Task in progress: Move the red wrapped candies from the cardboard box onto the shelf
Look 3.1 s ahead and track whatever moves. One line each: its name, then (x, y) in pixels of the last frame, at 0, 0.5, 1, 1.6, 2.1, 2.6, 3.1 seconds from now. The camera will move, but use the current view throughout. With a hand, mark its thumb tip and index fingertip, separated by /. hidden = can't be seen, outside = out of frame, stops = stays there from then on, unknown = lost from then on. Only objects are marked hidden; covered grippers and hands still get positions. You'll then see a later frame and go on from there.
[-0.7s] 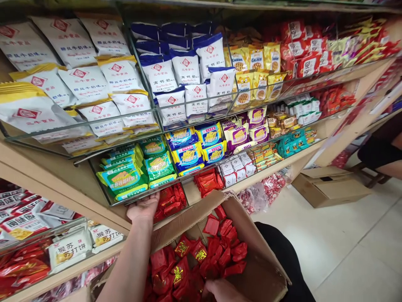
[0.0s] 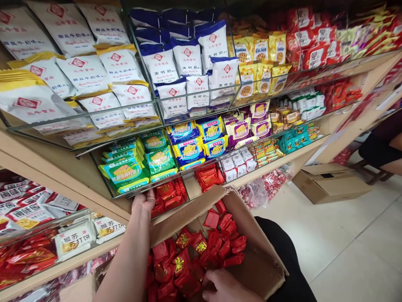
red wrapped candy: hidden hidden hidden (213, 245) (167, 244) (160, 193) (150, 194)
left hand: (142, 189)/(139, 181) (135, 192)/(136, 183) (139, 197)/(140, 190) (190, 290)/(194, 286) (163, 252)/(168, 239) (164, 192)/(159, 190) (158, 187)/(156, 184)
right hand: (207, 296)/(203, 289) (208, 296)/(203, 289) (210, 263)/(207, 259) (217, 236)/(213, 234) (196, 254)/(190, 250) (197, 289)/(196, 292) (199, 301)/(195, 298)

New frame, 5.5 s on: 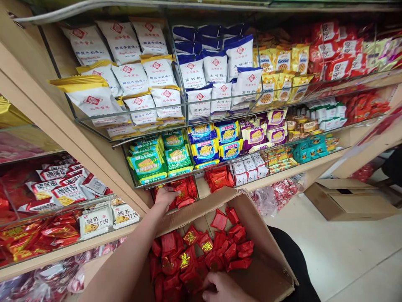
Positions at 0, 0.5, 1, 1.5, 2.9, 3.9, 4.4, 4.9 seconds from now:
red wrapped candy: hidden (195, 257) (198, 228) (200, 193) hidden hidden hidden hidden
left hand: (178, 186)/(173, 188) (188, 257)/(189, 256) (166, 237)/(170, 226) (179, 204)/(178, 202) (125, 235)/(133, 239) (126, 235)/(134, 238) (126, 234)/(134, 237) (125, 236)/(131, 236)
right hand: (207, 295)/(203, 291) (201, 263)/(194, 238) (201, 228)/(203, 215) (202, 192)/(205, 187) (161, 191)/(163, 188) (157, 206)/(154, 203) (187, 295)/(176, 270) unknown

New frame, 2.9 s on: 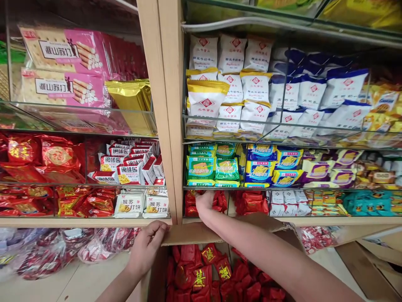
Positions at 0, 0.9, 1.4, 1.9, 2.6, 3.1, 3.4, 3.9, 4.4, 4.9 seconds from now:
red wrapped candy: hidden hidden (201, 281) (211, 278) (231, 271) (241, 229) (221, 211) (198, 190) hidden hidden
left hand: (166, 226)/(169, 233) (167, 226)/(170, 232) (167, 226)/(170, 231) (166, 227)/(168, 229) (229, 270)/(225, 255) (249, 239)/(237, 222) (222, 214)/(219, 212) (202, 190)/(199, 185) (196, 185)/(193, 176) (193, 179)/(195, 173)
right hand: (196, 192)/(196, 189) (191, 206)/(188, 201) outside/(198, 283) unknown

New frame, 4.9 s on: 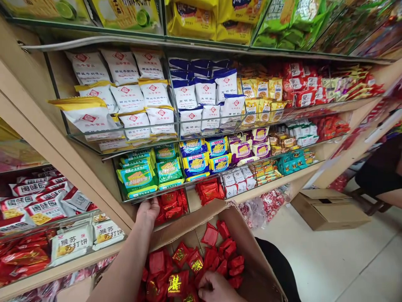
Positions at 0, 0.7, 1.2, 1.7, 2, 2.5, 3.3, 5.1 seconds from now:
red wrapped candy: hidden hidden hidden hidden (215, 261) (194, 267) (161, 196) hidden
right hand: (202, 294)/(199, 292) (203, 298)/(199, 293) (224, 256)/(215, 245) (228, 250)/(220, 249) (221, 251)/(222, 258) (203, 264)/(203, 258) (204, 276)/(204, 277) outside

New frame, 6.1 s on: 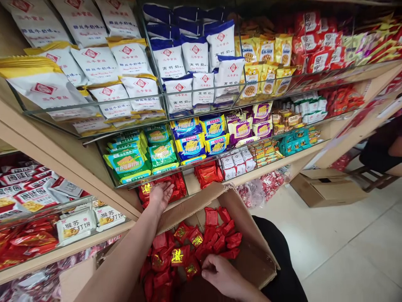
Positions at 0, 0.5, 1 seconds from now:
left hand: (166, 183)/(166, 181) (163, 179)/(160, 184) (160, 174)/(152, 173)

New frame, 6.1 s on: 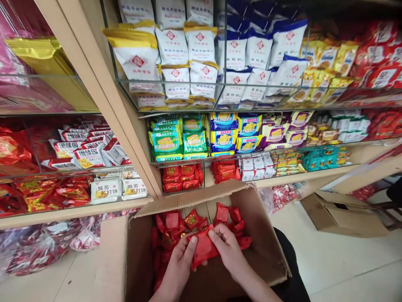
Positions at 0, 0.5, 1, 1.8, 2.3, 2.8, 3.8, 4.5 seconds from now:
red wrapped candy: (203, 246) (200, 237) (172, 185) (159, 193) (172, 179) (170, 180) (168, 181) (167, 182)
left hand: (199, 240)/(203, 235) (193, 253)/(201, 230) (142, 203)/(147, 205) (153, 202)/(136, 185) (140, 211)/(147, 207) stops
right hand: (210, 233)/(216, 244) (211, 233)/(208, 214) (175, 190)/(177, 182) (161, 202)/(163, 198) (174, 178)/(176, 174) (167, 178)/(170, 173) (172, 186)/(171, 185) (173, 195)/(169, 188)

